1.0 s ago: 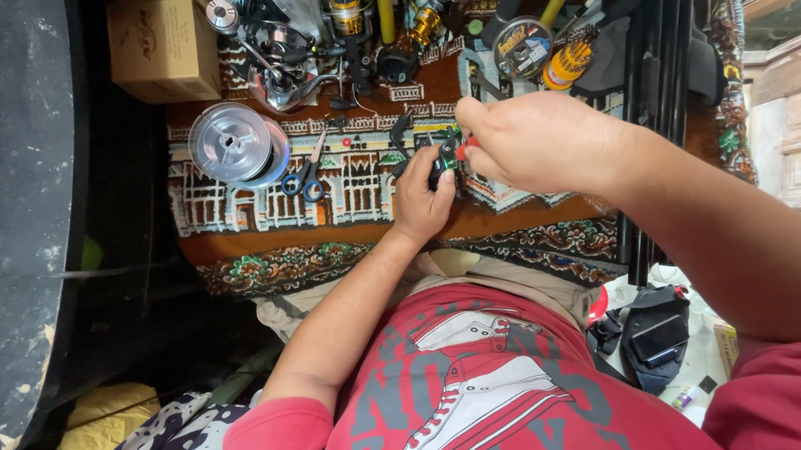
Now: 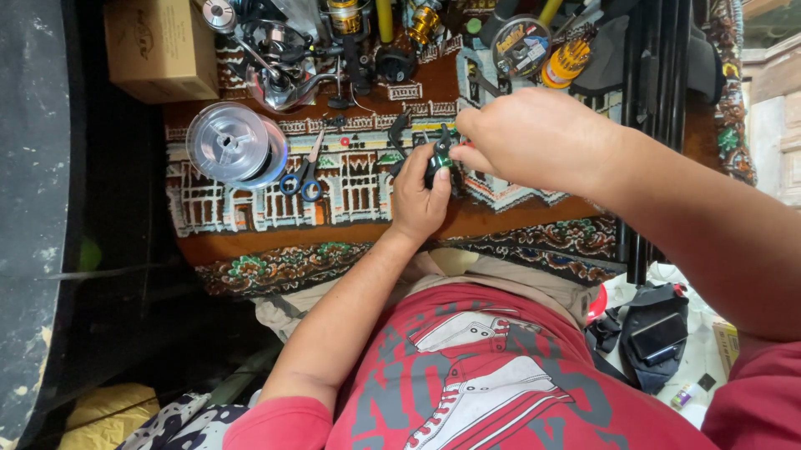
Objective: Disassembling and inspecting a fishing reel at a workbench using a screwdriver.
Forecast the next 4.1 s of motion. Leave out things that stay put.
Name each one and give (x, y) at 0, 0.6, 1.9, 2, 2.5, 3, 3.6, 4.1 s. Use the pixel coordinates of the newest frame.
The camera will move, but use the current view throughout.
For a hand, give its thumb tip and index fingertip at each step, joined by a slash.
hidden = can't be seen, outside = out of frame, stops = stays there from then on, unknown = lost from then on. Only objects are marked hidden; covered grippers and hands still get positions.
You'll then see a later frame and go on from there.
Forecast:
black and green fishing reel body: (439, 164) (440, 164) (443, 164) (441, 166) (440, 163) (440, 164) (446, 169) (456, 169)
red-handled screwdriver: (464, 145) (464, 145) hidden hidden (461, 154) (462, 154) (483, 151) hidden
left hand: (445, 171)/(444, 146) (445, 171)/(444, 147) (447, 170)/(451, 150) (446, 173)/(443, 146) (444, 172)/(440, 147) (445, 172)/(441, 146) (452, 175)/(452, 153) (466, 179)/(459, 153)
right hand: (460, 151)/(493, 137) (461, 153)/(488, 137) (463, 148)/(483, 132) (453, 141)/(489, 135) (469, 159)/(496, 150) (473, 159)/(480, 140) (494, 136)/(502, 150) (505, 163)/(509, 135)

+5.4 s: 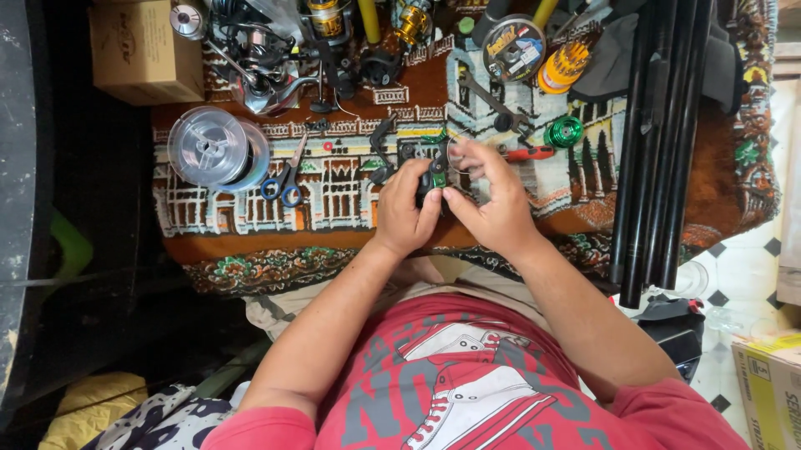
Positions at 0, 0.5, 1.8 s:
right hand: (442, 187)/(459, 143) (445, 185)/(451, 161) (444, 187)/(454, 175)

